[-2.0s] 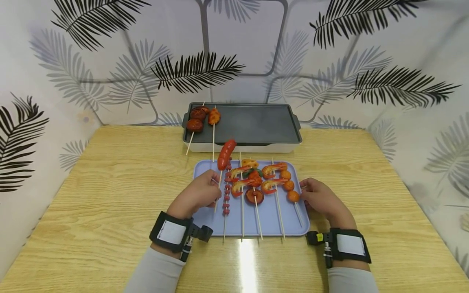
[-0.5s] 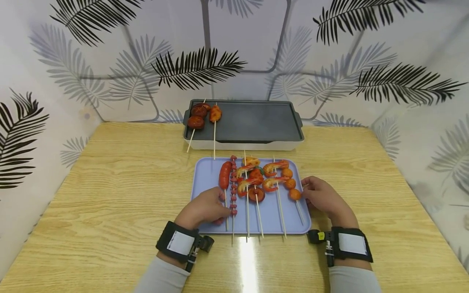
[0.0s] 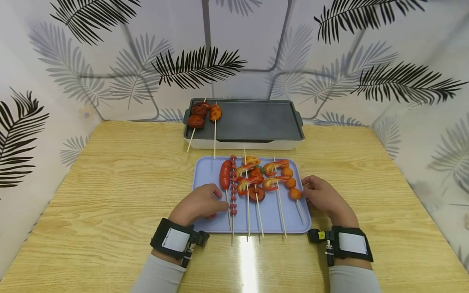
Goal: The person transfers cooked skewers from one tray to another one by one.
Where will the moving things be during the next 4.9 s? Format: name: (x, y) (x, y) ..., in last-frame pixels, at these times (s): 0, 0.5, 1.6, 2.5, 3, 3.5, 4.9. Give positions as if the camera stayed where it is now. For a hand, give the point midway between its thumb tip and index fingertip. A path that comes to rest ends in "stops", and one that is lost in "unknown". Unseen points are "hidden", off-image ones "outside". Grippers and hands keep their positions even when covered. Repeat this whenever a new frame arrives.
left hand: (226, 199) (221, 175) (226, 153) (230, 139) (224, 138) (223, 139) (217, 142)

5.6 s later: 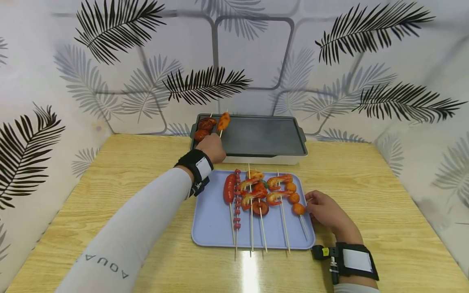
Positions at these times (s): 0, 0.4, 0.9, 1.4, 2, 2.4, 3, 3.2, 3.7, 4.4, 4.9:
orange chicken wing skewer: (224, 123) (227, 118) (229, 118) (229, 116) (230, 118) (223, 119) (217, 133) (217, 136) (221, 149) (219, 165) (218, 170)
left hand: (222, 150) (223, 150) (222, 151) (221, 150) (220, 155) (218, 157) (216, 168) (215, 172) (217, 184) (216, 200) (216, 206)

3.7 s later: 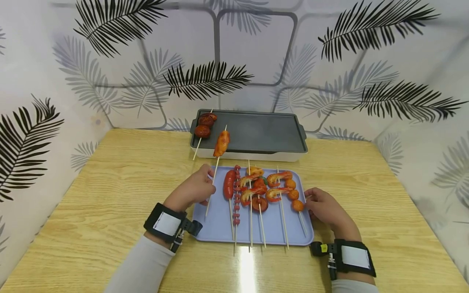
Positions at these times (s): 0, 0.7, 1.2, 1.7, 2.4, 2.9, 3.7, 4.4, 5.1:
orange chicken wing skewer: (221, 145) (220, 161) (218, 166) (218, 173) (219, 179) stops
left hand: (217, 180) (216, 196) (216, 202) (213, 207) (215, 210) (219, 209) (213, 189) (209, 169) (207, 151)

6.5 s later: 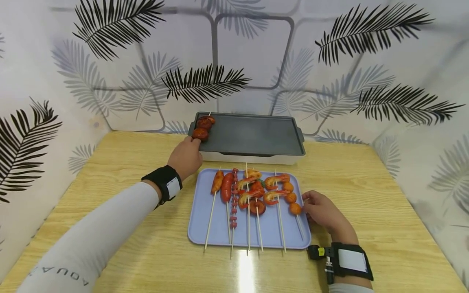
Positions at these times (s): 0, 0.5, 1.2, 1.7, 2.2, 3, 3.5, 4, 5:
left hand: (202, 148) (200, 152) (198, 150) (197, 150) (195, 150) (197, 152) (200, 152) (199, 153) (197, 162)

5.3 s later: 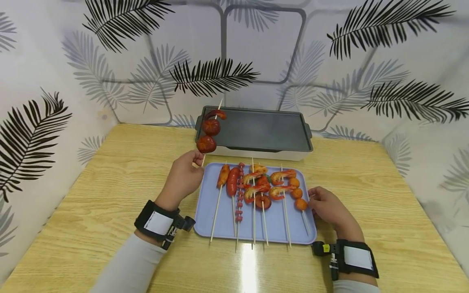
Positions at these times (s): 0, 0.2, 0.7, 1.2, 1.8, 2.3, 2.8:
brown mushroom skewer: (210, 133) (212, 137) (207, 150) (209, 162) (209, 173) (209, 180) (209, 182)
left hand: (207, 162) (209, 166) (205, 179) (206, 191) (204, 202) (204, 208) (207, 210)

